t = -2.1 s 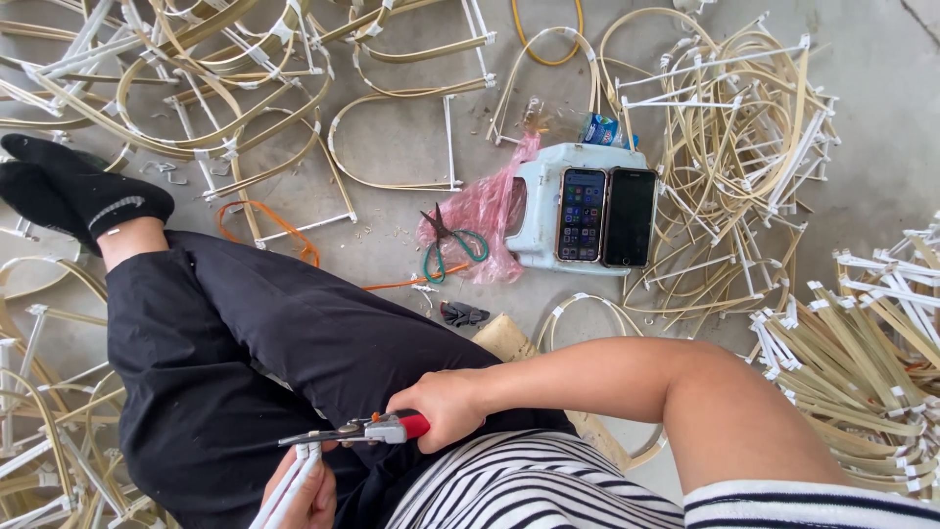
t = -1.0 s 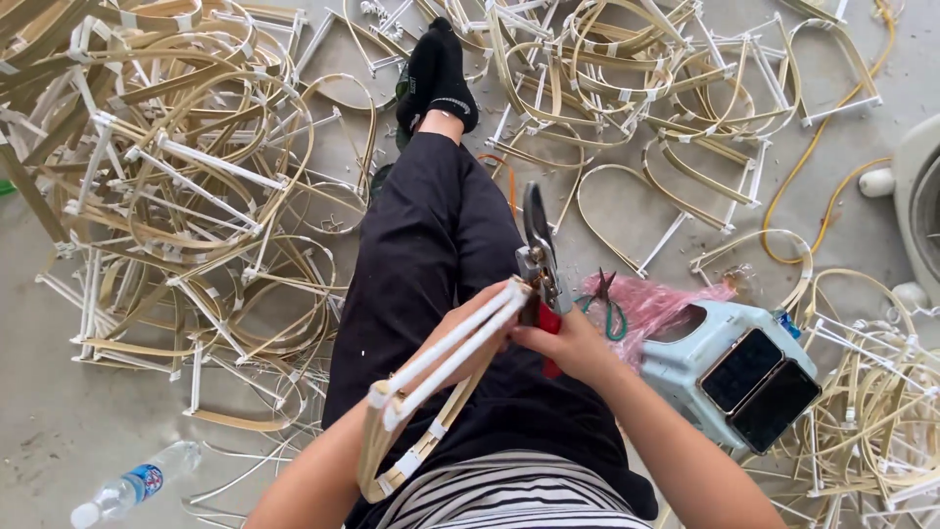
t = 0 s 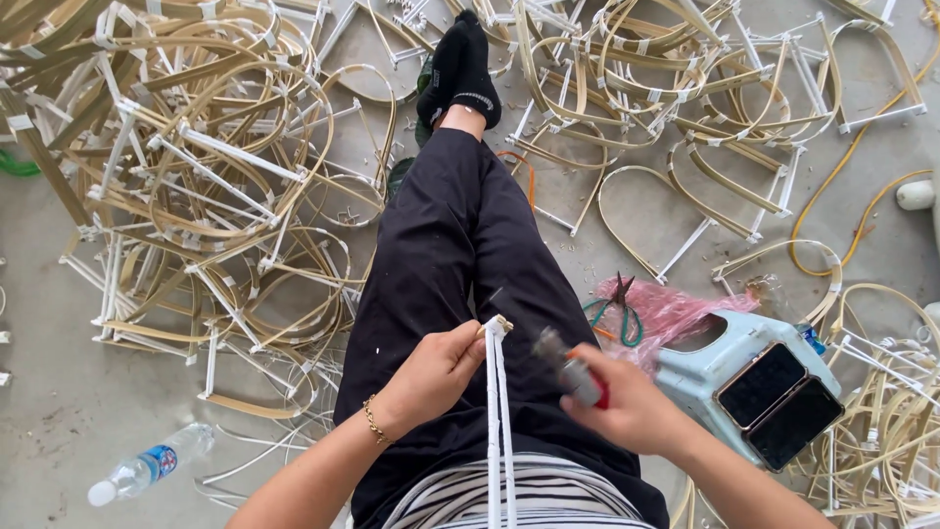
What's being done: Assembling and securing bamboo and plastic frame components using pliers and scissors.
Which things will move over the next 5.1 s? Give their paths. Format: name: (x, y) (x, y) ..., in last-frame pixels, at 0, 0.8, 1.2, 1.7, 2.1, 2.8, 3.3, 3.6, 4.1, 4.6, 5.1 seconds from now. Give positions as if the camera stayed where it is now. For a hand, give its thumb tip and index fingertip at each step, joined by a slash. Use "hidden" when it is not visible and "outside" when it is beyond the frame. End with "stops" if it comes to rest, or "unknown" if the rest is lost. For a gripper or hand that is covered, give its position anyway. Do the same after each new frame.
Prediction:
U-shaped bamboo frame with white crossbars: (499, 426) (486, 441) (460, 444) (418, 401) (431, 330) (557, 264) (623, 288) (622, 301) (601, 331) (529, 338) (483, 253)
red-handled pruning shears: (566, 367) (548, 371) (525, 358) (609, 297) (632, 305) hidden hidden hidden (612, 305) stops
dark gray thread spool with red center: (583, 352) (583, 352) (583, 352) (583, 352) (583, 352) (583, 352) (583, 352) (583, 352) (583, 352) (583, 352) (558, 345)
left hand: (490, 339)/(473, 354) (484, 349)/(481, 383) (474, 341)/(471, 369) (470, 309)/(476, 320) (455, 232)/(468, 240) (465, 245)/(460, 226) (484, 290)/(490, 249) (494, 323)/(505, 267) (515, 375)/(515, 318) (471, 343)/(484, 326) (488, 312)/(497, 299)
right hand: (565, 407)/(566, 383) (572, 435)/(533, 349) (537, 400)/(525, 364) (602, 354)/(579, 308) (622, 309)/(649, 296) (588, 313)/(591, 301) (609, 280)/(611, 253) (593, 276)/(589, 253) (571, 306)/(558, 294) (635, 289)/(630, 281) (568, 347)/(575, 344)

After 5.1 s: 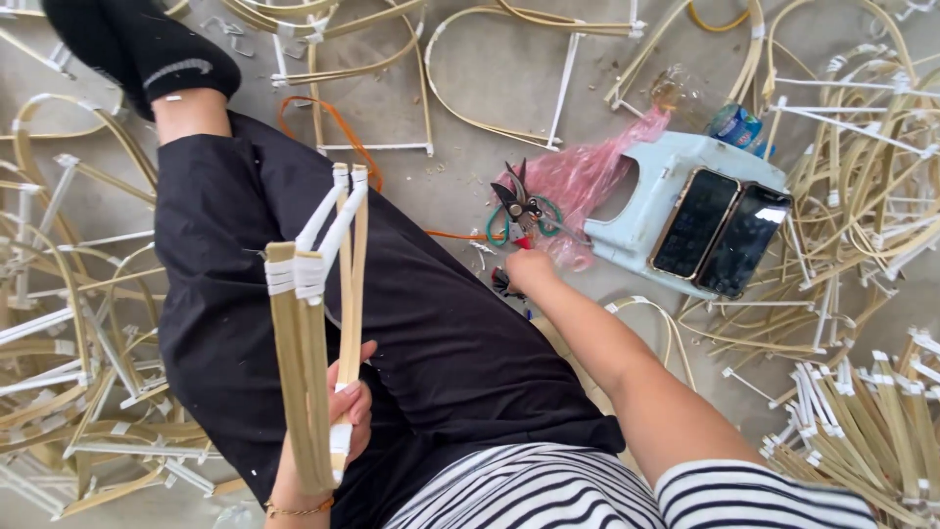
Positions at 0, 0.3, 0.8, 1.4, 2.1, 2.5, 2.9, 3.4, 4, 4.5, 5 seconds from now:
U-shaped bamboo frame with white crossbars: (319, 316) (311, 316) (387, 329) (320, 326) (315, 336) (149, 327) (390, 326) (402, 338) (345, 297) (372, 313) (379, 340)
dark gray thread spool with red center: (505, 281) (502, 269) (363, 347) (357, 344) (380, 374) (393, 391) (425, 338) (412, 341) (396, 346) (398, 342) (400, 337)
left hand: (357, 385)/(370, 346) (358, 386)/(361, 336) (367, 403)/(366, 354) (347, 421)/(357, 428) (347, 424)/(340, 369) (217, 433)/(179, 415) (354, 482)/(293, 438) (391, 425)/(402, 379) (375, 393)/(383, 391) (380, 405)/(385, 351) (389, 430)/(394, 379)
right hand: (512, 284)/(519, 274) (504, 272)/(515, 264) (353, 351)/(360, 316) (338, 354)/(351, 284) (343, 360)/(345, 276) (372, 423)/(348, 390) (397, 344)/(399, 343) (382, 277)/(381, 252) (375, 357)/(372, 319) (373, 355)/(355, 316) (381, 267)/(369, 206)

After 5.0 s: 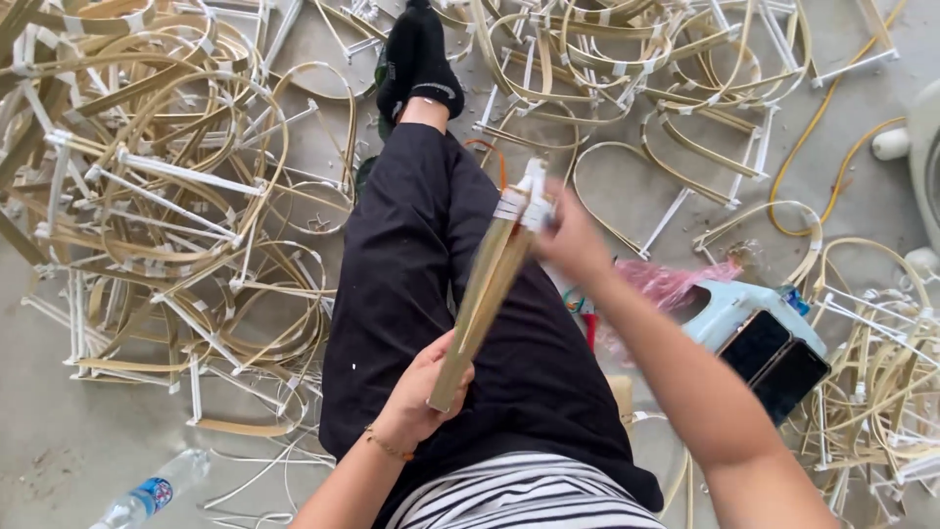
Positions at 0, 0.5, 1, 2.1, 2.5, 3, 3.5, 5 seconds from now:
U-shaped bamboo frame with white crossbars: (489, 287) (496, 245) (477, 210) (590, 287) (453, 333) (488, 308) (487, 186) (81, 222)
dark gray thread spool with red center: (500, 295) (504, 291) (528, 331) hidden hidden (591, 301) (573, 311) hidden
left hand: (468, 360)/(481, 326) (472, 323)/(484, 310) (420, 297)/(416, 269) (446, 322)/(430, 298) (404, 285)/(394, 252) (360, 299)/(392, 287) (388, 277)/(389, 250) (415, 282)/(373, 247)
right hand: (518, 231)/(525, 188) (480, 298)/(484, 248) (517, 356)/(499, 280) (592, 277)/(564, 260) (546, 333)/(554, 311) (564, 313)/(554, 308) (553, 295)/(544, 256) (601, 234)/(602, 230)

